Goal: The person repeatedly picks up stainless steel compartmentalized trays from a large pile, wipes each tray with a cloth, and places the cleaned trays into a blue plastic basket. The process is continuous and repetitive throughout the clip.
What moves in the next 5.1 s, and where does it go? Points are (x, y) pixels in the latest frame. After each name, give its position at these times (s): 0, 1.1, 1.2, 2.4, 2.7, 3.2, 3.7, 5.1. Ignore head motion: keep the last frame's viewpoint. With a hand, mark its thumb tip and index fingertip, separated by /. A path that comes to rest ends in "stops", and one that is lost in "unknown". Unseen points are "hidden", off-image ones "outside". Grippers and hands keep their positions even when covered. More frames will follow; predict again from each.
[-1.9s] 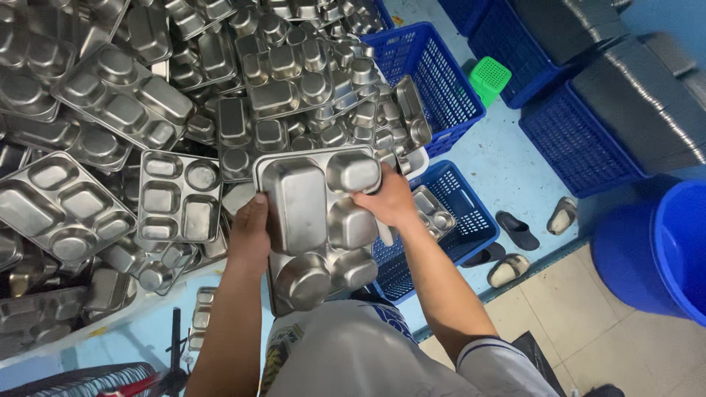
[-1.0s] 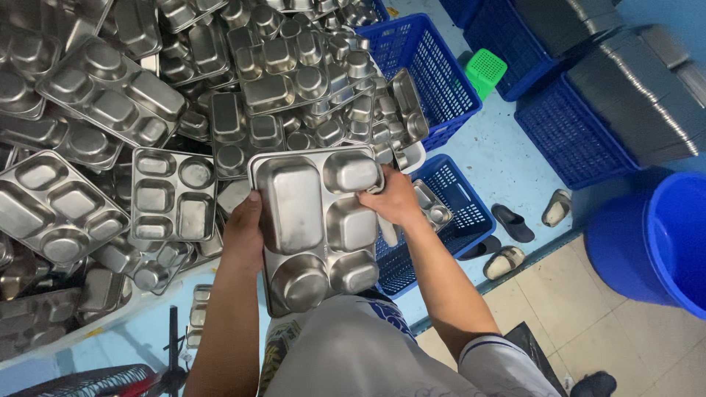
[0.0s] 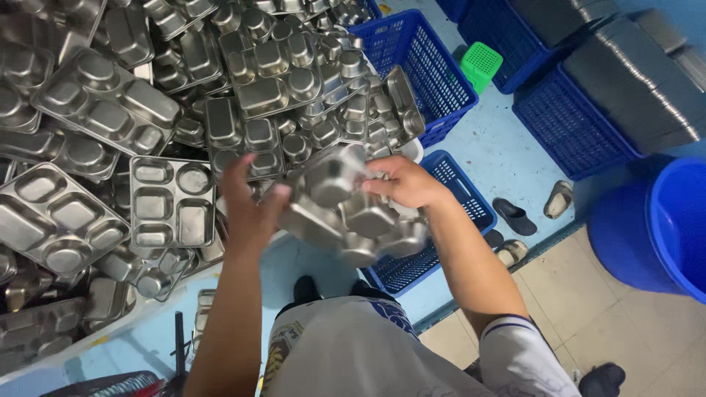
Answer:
steel five-compartment tray: (347, 207) (360, 149) (370, 139) (365, 147) (347, 146) (338, 131) (361, 170) (373, 198)
light grey wiping cloth: (381, 182) (343, 191) (334, 178) (327, 185) (336, 212) (401, 202) hidden (396, 162)
left hand: (287, 195)/(265, 165) (280, 173)/(288, 181) (283, 176)/(290, 189) (280, 182)/(291, 186) (258, 188)/(270, 184) (221, 178)/(234, 158) (263, 181)/(273, 158) (348, 167)/(355, 153)
right hand: (362, 188)/(360, 177) (333, 208)/(351, 183) (307, 229)/(318, 179) (321, 212)/(331, 174) (324, 237)/(331, 204) (438, 191)/(422, 183) (443, 165)/(445, 142) (369, 193)/(371, 171)

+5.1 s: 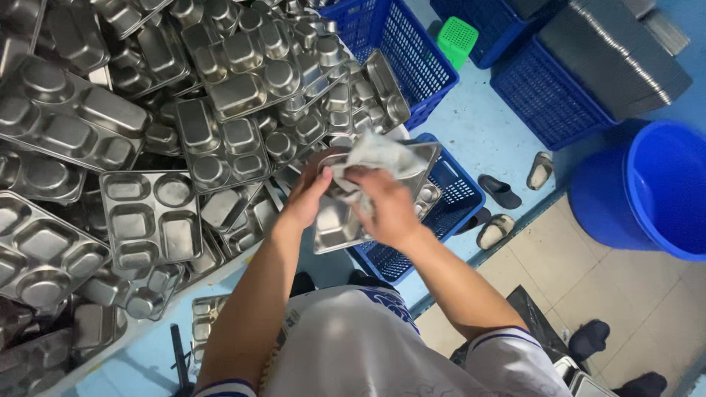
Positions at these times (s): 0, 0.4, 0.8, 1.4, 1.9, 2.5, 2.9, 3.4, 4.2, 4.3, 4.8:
steel five-compartment tray: (359, 193) (345, 163) (331, 128) (348, 236) (369, 268) (381, 258) (408, 197) stops
steel five-compartment tray: (248, 71) (248, 71) (248, 71) (248, 71) (248, 71) (248, 71) (248, 71) (248, 71) (248, 71) (248, 71) (243, 94)
light grey wiping cloth: (377, 163) (385, 222) (355, 184) (447, 243) (439, 287) (437, 295) (445, 277) (401, 243) (238, 187) (256, 189) (317, 127)
left hand: (328, 171)/(334, 153) (280, 158)/(294, 140) (242, 153)/(276, 127) (340, 178)/(341, 178) (393, 216)/(383, 195) (367, 243)/(361, 245) (384, 240)/(366, 233) (394, 244)/(393, 234) (258, 208)/(251, 194) (246, 192)/(236, 175) (245, 142)/(222, 135)
right hand: (352, 199)/(353, 175) (379, 202)/(379, 188) (323, 247)/(336, 195) (443, 236)/(450, 220) (439, 285)/(439, 281) (445, 276)/(442, 280) (450, 265)/(447, 262) (408, 240)/(402, 227) (271, 184)/(252, 190) (275, 177)/(256, 181) (324, 116)/(320, 116)

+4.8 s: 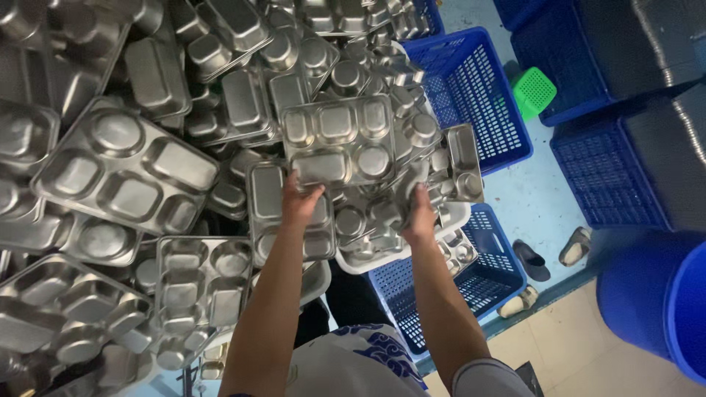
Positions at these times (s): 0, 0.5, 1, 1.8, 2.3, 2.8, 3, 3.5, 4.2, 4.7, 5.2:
steel five-compartment tray: (339, 141) (339, 143) (327, 171) (319, 295) (296, 305) (343, 320) (332, 307) (337, 373) (313, 396) (359, 349) outside
light grey wiping cloth: (406, 193) (394, 187) (419, 165) (375, 306) outside outside (367, 393) outside (406, 344) (435, 326) outside
left hand: (322, 188)/(296, 170) (307, 179)/(282, 166) (188, 193)/(234, 159) (293, 283)/(311, 270) (273, 344)/(297, 293) (331, 376)/(313, 309) (314, 348)/(307, 298) outside/(317, 337) outside/(256, 350) outside/(304, 358) outside/(347, 359)
right hand: (421, 187)/(412, 178) (395, 178)/(397, 169) (417, 161)/(413, 148) (397, 320)/(384, 271) outside/(318, 375) outside/(375, 371) (373, 362)/(384, 333) outside (453, 322)/(440, 291) (441, 286)/(446, 249) outside/(419, 371)

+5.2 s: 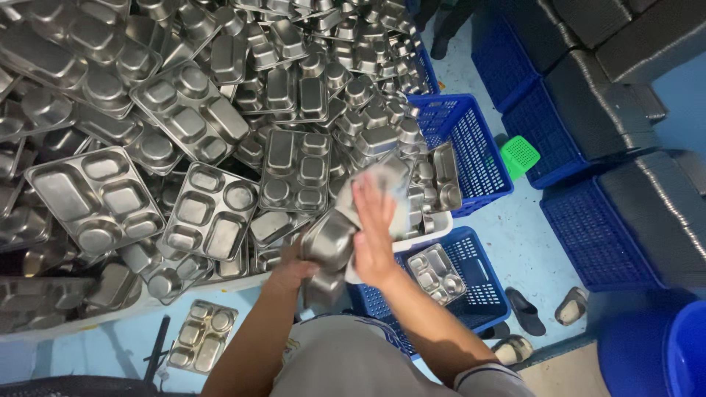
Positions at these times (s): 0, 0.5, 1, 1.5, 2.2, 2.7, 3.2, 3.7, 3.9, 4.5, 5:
steel five-compartment tray: (347, 229) (326, 236) (311, 201) (339, 205) (361, 212) (337, 190) (325, 190) (318, 212) (323, 209) (404, 222) (496, 299)
light grey wiping cloth: (373, 204) (404, 215) (372, 249) (369, 222) (447, 172) (399, 237) (395, 205) (363, 231) (358, 247) (375, 281) (486, 291)
left hand: (312, 266)/(332, 221) (271, 276)/(295, 232) (239, 228)/(267, 192) (274, 248)/(290, 203) (344, 299)/(372, 251) (264, 231)/(278, 201) (276, 230)/(288, 206) (286, 250)/(289, 231) (283, 243)/(289, 225) (343, 243)/(343, 230) (407, 292)/(407, 280)
right hand: (369, 221)/(374, 181) (403, 170)/(393, 166) (389, 216)/(376, 209) (373, 211)/(368, 201) (434, 182)/(420, 165) (409, 204)/(410, 195) (333, 234)/(360, 200) (333, 265)/(347, 237) (330, 262)/(342, 244) (408, 258)/(407, 246) (478, 267)/(494, 269)

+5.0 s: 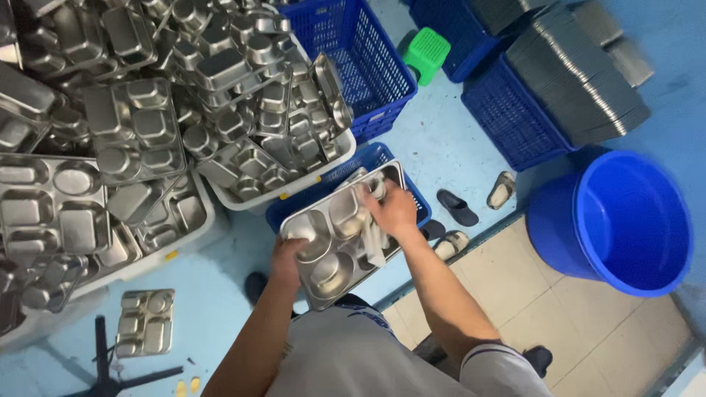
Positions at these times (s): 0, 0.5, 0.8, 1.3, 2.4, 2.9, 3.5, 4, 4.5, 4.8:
steel five-compartment tray: (344, 234) (363, 232) (359, 229) (350, 209) (373, 206) stops
light grey wiping cloth: (373, 221) (342, 243) (329, 246) (381, 244) (402, 244) (369, 238) (355, 212) (329, 234) (311, 246) (317, 265)
left hand: (300, 241)/(301, 228) (321, 225)/(328, 216) (302, 220)/(319, 215) (340, 236)/(328, 228) (346, 269)/(338, 263) (357, 236)/(362, 226) (355, 220)/(351, 204) (325, 239)/(315, 243) (287, 243)/(279, 248) (295, 235)/(295, 240)
right hand: (359, 198)/(380, 195) (335, 233)/(338, 224) (322, 276)/(331, 245) (392, 232)/(383, 231) (399, 246)/(395, 250) (382, 263)/(372, 245) (368, 247)/(379, 209) (342, 241)/(350, 229) (345, 241)/(338, 245) (334, 240)/(328, 244)

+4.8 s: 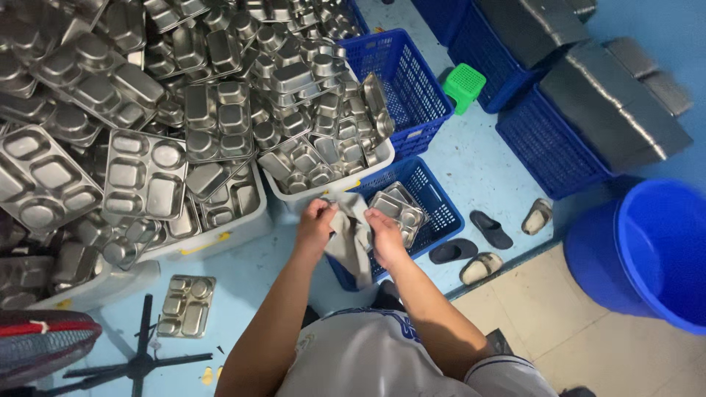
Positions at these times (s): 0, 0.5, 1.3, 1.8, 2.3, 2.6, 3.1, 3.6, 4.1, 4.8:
light grey wiping cloth: (351, 234) (357, 214) (345, 235) (342, 199) (352, 218) (351, 218) (356, 207) (371, 201) (372, 202) (366, 199)
left hand: (335, 206)/(334, 212) (349, 203)/(347, 204) (336, 222)/(345, 203) (311, 188)/(309, 175) (326, 208)/(329, 204) (331, 216)/(332, 202) (337, 219)/(328, 201) (348, 214)/(343, 194) (342, 211)/(349, 202) (343, 207)/(343, 206)
right hand: (367, 215)/(362, 218) (362, 225)/(355, 222) (367, 224)/(362, 211) (370, 194)/(372, 178) (367, 207)/(365, 198) (367, 211)/(365, 207) (374, 196)/(370, 189) (388, 186)/(382, 174) (391, 175)/(388, 165) (385, 177)/(381, 169)

